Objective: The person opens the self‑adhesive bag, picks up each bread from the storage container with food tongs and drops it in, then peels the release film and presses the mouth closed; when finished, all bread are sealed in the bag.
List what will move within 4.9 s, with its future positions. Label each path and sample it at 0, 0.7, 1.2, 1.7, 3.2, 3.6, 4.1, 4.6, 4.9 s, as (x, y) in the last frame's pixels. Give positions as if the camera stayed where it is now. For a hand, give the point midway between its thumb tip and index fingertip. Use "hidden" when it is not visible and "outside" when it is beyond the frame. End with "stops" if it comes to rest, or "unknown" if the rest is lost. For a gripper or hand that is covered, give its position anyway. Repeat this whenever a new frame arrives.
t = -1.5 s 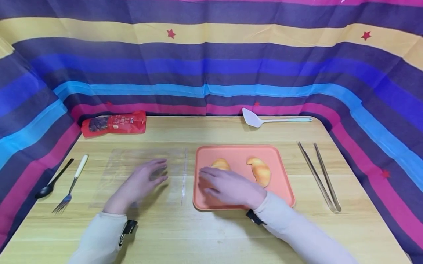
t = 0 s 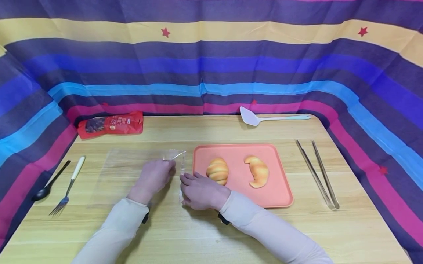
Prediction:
left hand: (170, 173) (167, 173) (165, 161) (161, 158) stops
right hand: (179, 196) (179, 197) (181, 192) (179, 191) (179, 191) (180, 188) (185, 181) (218, 166) (247, 158)

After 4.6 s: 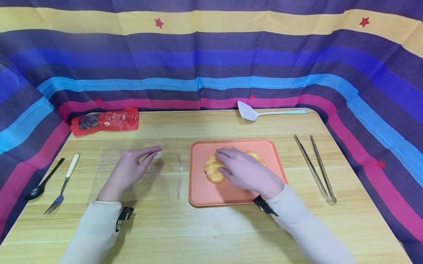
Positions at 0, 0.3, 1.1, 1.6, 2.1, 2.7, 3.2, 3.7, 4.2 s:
metal food tongs: (317, 169) (317, 169) (317, 169) (317, 170) (320, 164) (315, 160) (305, 168) (298, 177) (296, 179)
right hand: (216, 162) (245, 154) (313, 166) (320, 171) (325, 168) (318, 166) (312, 176) (308, 187) (306, 190)

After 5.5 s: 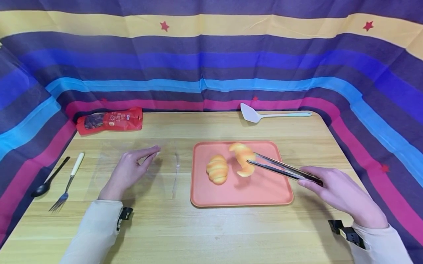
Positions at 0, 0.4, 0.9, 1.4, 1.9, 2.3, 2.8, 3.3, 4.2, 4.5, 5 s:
metal food tongs: (286, 169) (271, 167) (250, 166) (235, 166) (225, 165) (218, 164) (211, 167) (203, 170) (197, 167) (197, 165) (193, 167)
crescent-shaped croissant: (245, 158) (228, 159) (212, 164) (196, 166) (187, 165) (180, 165) (173, 168) (167, 172) (163, 170) (164, 167) (159, 169)
left hand: (153, 154) (153, 155) (152, 154) (152, 155) (153, 155) (153, 155) (154, 156) (157, 156) (160, 155) stops
right hand: (299, 178) (282, 175) (262, 173) (247, 172) (235, 171) (228, 171) (221, 173) (212, 175) (204, 171) (205, 170) (201, 171)

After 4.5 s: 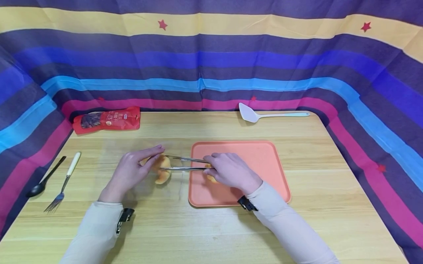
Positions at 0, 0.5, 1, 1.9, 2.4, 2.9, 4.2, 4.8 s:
metal food tongs: (195, 165) (191, 167) (185, 166) (179, 165) (183, 165) (197, 162) (251, 169) (262, 178)
crescent-shaped croissant: (161, 167) (157, 169) (151, 171) stops
right hand: (203, 170) (199, 171) (191, 170) (185, 169) (188, 170) (205, 168) (264, 180) (276, 192)

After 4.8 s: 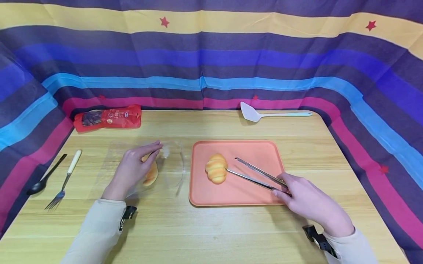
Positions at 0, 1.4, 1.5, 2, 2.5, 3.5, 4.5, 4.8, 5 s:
metal food tongs: (263, 177) (257, 181) (257, 181) (258, 176) (254, 171) (230, 165) (212, 166) (208, 166) (206, 165)
oval striped bread roll: (216, 169) (216, 168) (216, 169) (218, 170) (213, 165) (189, 160) (173, 162) (171, 162) (169, 161)
right hand: (277, 192) (271, 193) (272, 191) (274, 182) (270, 176) (243, 170) (226, 173) (221, 172) (219, 173)

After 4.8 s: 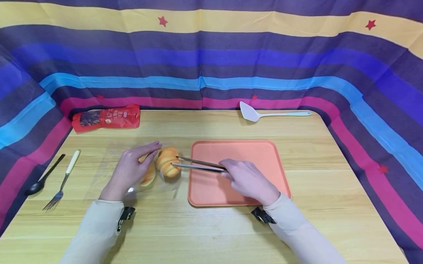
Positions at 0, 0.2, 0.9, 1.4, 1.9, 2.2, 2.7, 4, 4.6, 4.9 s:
metal food tongs: (207, 166) (205, 165) (195, 165) (193, 168) (187, 172) (185, 175) (196, 172) (265, 160) (293, 150) (303, 149)
oval striped bread roll: (169, 163) (168, 161) (158, 162) (156, 169) (150, 176) stops
right hand: (220, 173) (218, 173) (208, 173) (206, 175) (200, 179) (198, 179) (207, 176) (276, 167) (303, 161) (310, 163)

